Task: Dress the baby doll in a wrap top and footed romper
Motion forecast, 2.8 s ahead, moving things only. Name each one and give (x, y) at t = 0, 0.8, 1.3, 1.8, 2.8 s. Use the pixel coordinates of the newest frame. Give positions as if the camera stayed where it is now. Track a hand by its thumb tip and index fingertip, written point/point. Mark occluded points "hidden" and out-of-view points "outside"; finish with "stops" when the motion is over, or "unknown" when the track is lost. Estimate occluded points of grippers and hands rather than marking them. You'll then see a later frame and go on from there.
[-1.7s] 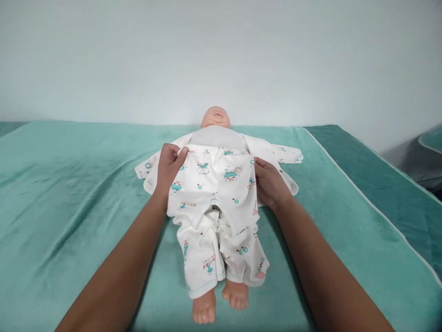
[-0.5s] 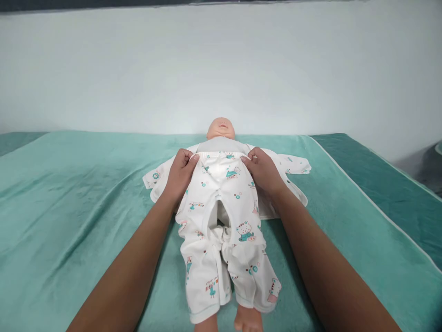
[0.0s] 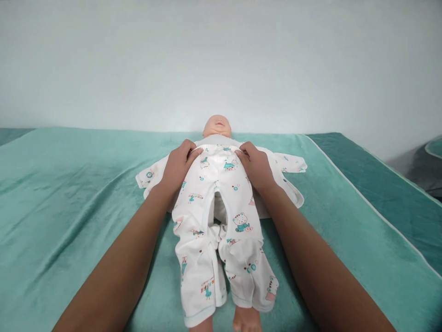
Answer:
white printed baby pants: (221, 223) (223, 220) (225, 215) (223, 210) (221, 211)
left hand: (201, 150)/(196, 155) (203, 144)/(200, 150) (203, 142)/(204, 140) (198, 162)/(203, 144) (194, 187)/(197, 177)
right hand: (238, 150)/(241, 157) (232, 144)/(234, 150) (233, 142)/(228, 140) (235, 159)/(230, 148) (242, 180)/(244, 179)

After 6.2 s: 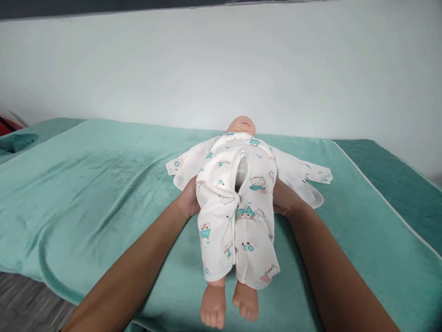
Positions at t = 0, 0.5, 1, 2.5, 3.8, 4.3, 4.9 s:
white printed baby pants: (238, 203) (241, 202) (241, 201) (240, 208) hidden hidden (239, 214)
right hand: (245, 186)/(244, 172) (252, 183)/(250, 176) (249, 175)/(247, 165) (263, 161)/(259, 166) unknown

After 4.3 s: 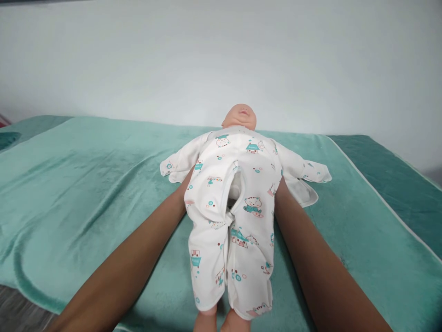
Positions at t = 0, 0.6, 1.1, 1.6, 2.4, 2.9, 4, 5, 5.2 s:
white printed baby pants: hidden (231, 214) (231, 215) (230, 214) (233, 213) (234, 205) (229, 212) (227, 234) (227, 220)

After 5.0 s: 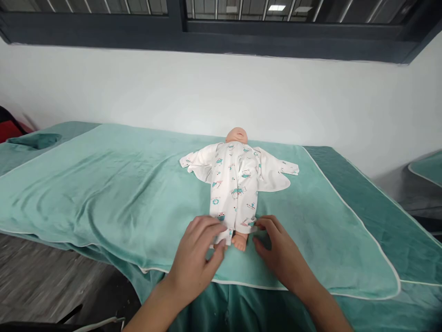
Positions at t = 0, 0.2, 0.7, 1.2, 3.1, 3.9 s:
left hand: (220, 239)/(229, 229) (242, 234)/(249, 227) (246, 240)/(251, 236) (237, 231)/(244, 232) (229, 174)/(229, 167) (217, 194)/(217, 199)
right hand: (257, 236)/(253, 228) (250, 233)/(248, 228) (260, 240)/(258, 242) (260, 247)/(259, 248) (251, 193)/(247, 194) (257, 200)/(250, 201)

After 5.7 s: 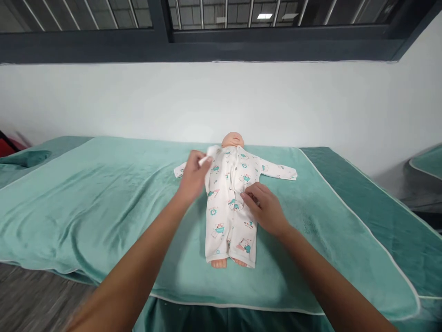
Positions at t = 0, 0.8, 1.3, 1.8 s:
left hand: (211, 161)/(206, 165) (219, 190)/(226, 186) (221, 152)/(221, 158) (230, 146)/(233, 148)
right hand: (243, 194)/(248, 201) (234, 146)/(228, 142) (235, 145)/(243, 148) (236, 149)/(240, 152)

